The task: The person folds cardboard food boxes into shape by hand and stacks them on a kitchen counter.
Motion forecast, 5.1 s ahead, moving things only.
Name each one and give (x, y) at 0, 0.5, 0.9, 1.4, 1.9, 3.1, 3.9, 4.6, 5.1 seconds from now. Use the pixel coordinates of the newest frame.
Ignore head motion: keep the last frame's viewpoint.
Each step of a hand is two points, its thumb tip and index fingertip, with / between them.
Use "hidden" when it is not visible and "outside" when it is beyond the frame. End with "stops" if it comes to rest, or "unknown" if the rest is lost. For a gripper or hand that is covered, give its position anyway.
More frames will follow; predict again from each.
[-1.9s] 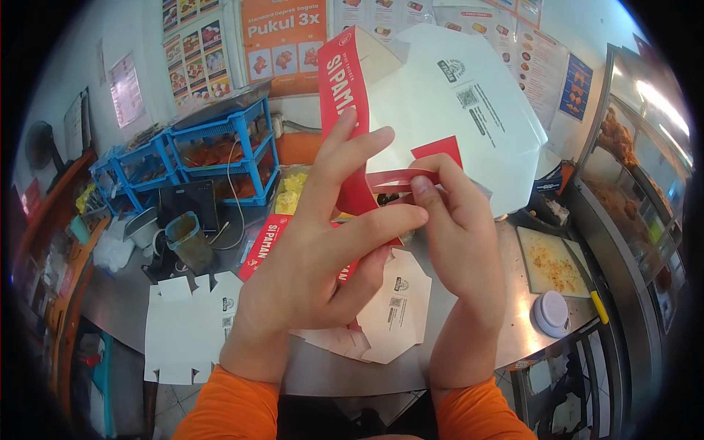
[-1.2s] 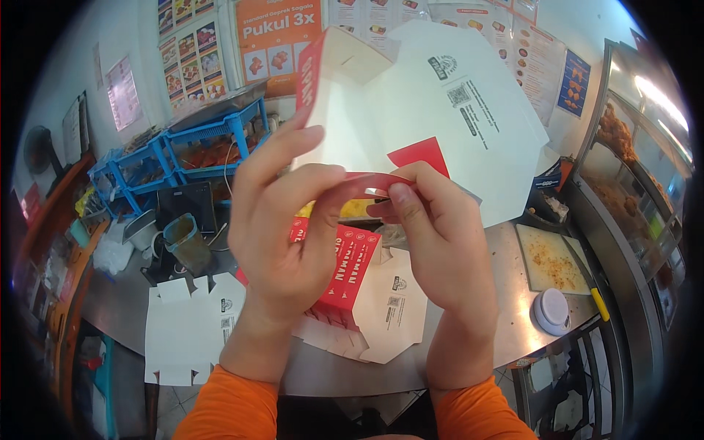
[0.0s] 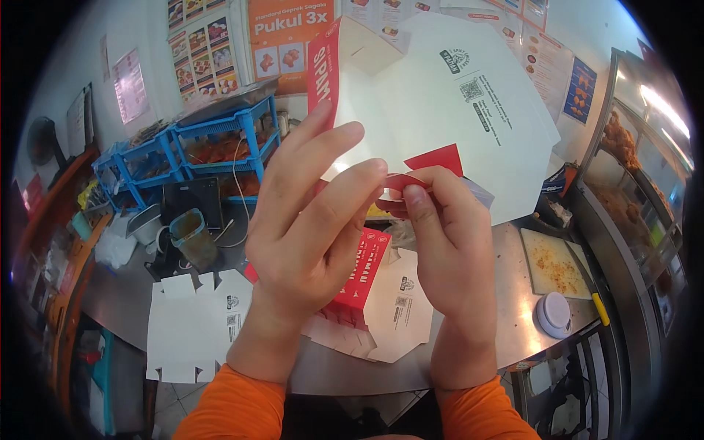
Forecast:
red and white cardboard food box: (418, 121) (427, 125) (427, 116) (438, 124) (399, 123) (394, 126) (417, 122) (344, 85) (344, 90)
left hand: (364, 187)/(374, 163) (367, 182)/(374, 148) (345, 167)/(314, 154) (348, 164)/(318, 144) (331, 153)/(308, 129) (362, 182)/(337, 162) (367, 190)/(346, 182) (321, 149)/(306, 150) (317, 146)/(297, 151)
right hand: (408, 187)/(400, 184) (409, 190)/(407, 185) (409, 193)/(419, 137) (432, 216)/(466, 136) (419, 236)/(412, 186) (397, 183)/(407, 153) (408, 178)/(420, 149) (362, 301)/(365, 270) (312, 392)/(297, 436)

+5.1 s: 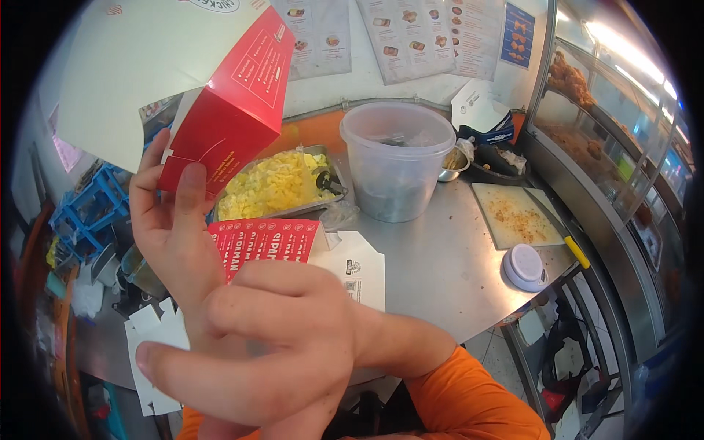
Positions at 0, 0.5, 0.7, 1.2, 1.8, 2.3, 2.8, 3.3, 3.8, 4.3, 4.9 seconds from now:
red and white cardboard food box: (204, 93) (195, 109) (189, 103) (153, 117) (212, 123) (251, 175) (252, 214) (344, 270) (327, 280) (335, 268) (320, 270)
left hand: (186, 160)/(176, 169) (181, 168)/(167, 161) (192, 168)/(165, 140) (192, 168)/(176, 155) (210, 183)/(177, 163) (243, 255)/(218, 235) (248, 274)/(230, 256) (312, 292)/(295, 262) (316, 297)/(305, 264) (318, 299)/(309, 265) (339, 297)/(316, 261)
right hand: (204, 410)/outside outside outside (206, 403)/(179, 396) outside (241, 284)/(246, 269) (249, 290)/(248, 277) (389, 284)/(385, 262) (346, 312)/(341, 291) (346, 299)/(343, 289) (345, 295)/(342, 278)

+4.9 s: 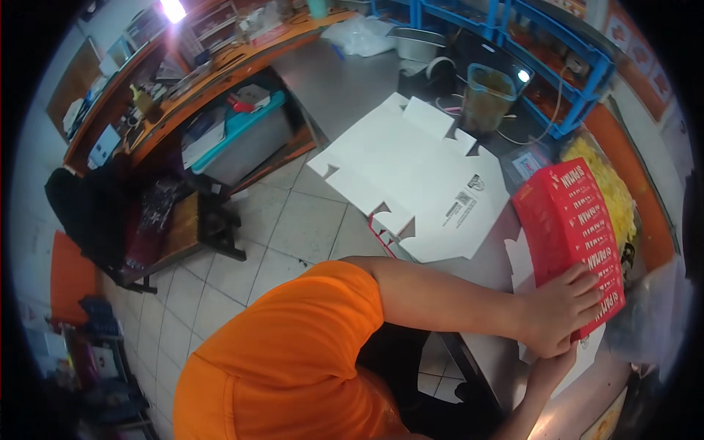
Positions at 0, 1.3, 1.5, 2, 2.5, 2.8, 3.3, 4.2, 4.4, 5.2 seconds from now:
red and white cardboard food box: (594, 319) (595, 316) (600, 315) (610, 314) (604, 319) (561, 366) stops
red and white cardboard food box: (412, 178) (412, 178) (412, 178) (412, 178) (412, 178) (412, 178) (386, 141) hidden (667, 230) (628, 309)
left hand: (566, 340)/(594, 306) (579, 350)/(597, 319) (575, 352)/(588, 331) (566, 322)/(593, 309) (563, 307)/(592, 295) (548, 261)/(570, 237) (358, 128)/(339, 111) (596, 81)/(599, 44) (607, 247)/(647, 246) (587, 333)/(623, 321)
right hand: (555, 332)/(565, 320) (563, 287)/(570, 275) (591, 294)/(589, 285) (613, 306)/(628, 300) (613, 291)/(614, 274) (618, 304)/(616, 289) (611, 296)/(606, 283) (612, 301)/(605, 291) (613, 301)/(603, 289) (615, 337)/(617, 315)

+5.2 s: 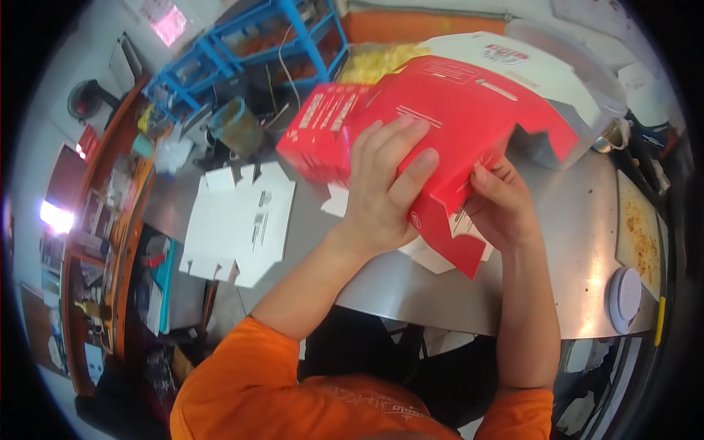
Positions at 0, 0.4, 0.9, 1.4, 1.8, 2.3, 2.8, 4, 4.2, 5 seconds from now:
red and white cardboard food box: (468, 126) (446, 159) (462, 151) (554, 69) (583, 57) (545, 46) (590, 107) outside outside outside
left hand: (440, 198)/(443, 147) (463, 256)/(467, 221) (455, 251)/(459, 208) (545, 243)/(528, 80) (519, 338)/outside (504, 132)/(494, 33) (510, 184)/outside (279, 10)/outside (296, 3)/outside outside
right hand: (478, 165)/(459, 146) (471, 182)/(449, 158) (479, 198)/(455, 160) (572, 127)/(532, 49) (650, 119)/(601, 27) (613, 66)/outside unknown

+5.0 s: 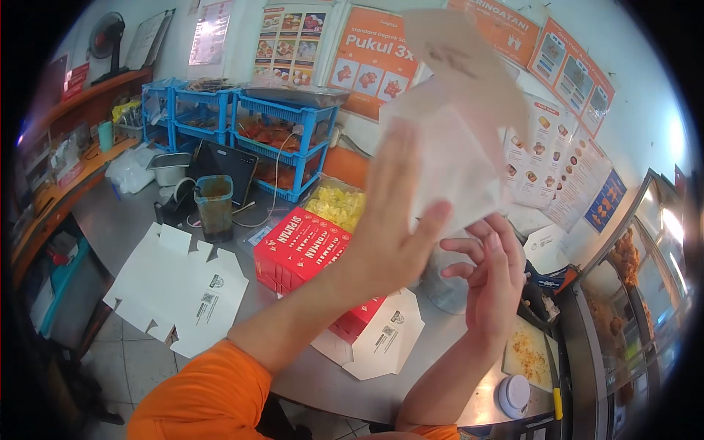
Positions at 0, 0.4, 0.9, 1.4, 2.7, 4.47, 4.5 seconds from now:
red and white cardboard food box: (456, 143) (474, 179) (464, 203) (450, 225) (440, 264) (441, 254) (440, 254)
left hand: (442, 202)/(413, 133) (458, 264)/(453, 247) (442, 259)/(426, 250) (439, 205)/(438, 170) (422, 240)/(405, 237) (423, 349)/(463, 308) (425, 337)/(465, 292)
right hand: (487, 232)/(481, 208) (509, 235)/(533, 215) (462, 270)/(464, 242) (459, 254)/(466, 253) (447, 293)/(442, 286) (467, 291)/(456, 285) (468, 291)/(457, 286)

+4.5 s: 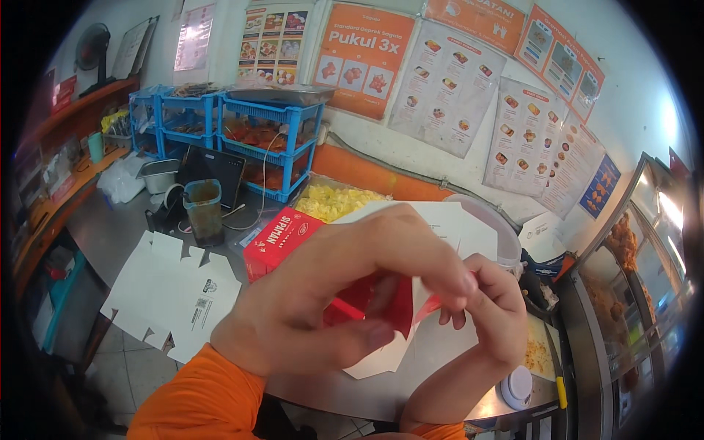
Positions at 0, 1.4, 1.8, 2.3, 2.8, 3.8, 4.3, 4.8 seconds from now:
red and white cardboard food box: (424, 247) (484, 199) (502, 197) (494, 204) (482, 196) (481, 187) (491, 159) (497, 177)
left hand: (403, 338)/(447, 288) (396, 223)/(428, 173) (424, 331)/(438, 302) (435, 272)/(439, 238) (424, 320)/(423, 316) (435, 245)/(445, 231) (422, 218)/(417, 214) (432, 233)/(426, 228)
right hand: (458, 285)/(446, 280) (480, 284)/(480, 268) (490, 266)/(485, 264) (474, 268)/(465, 269) (486, 252)/(474, 255) (455, 248)/(450, 242) (494, 229)/(511, 207) (522, 231)/(517, 211)

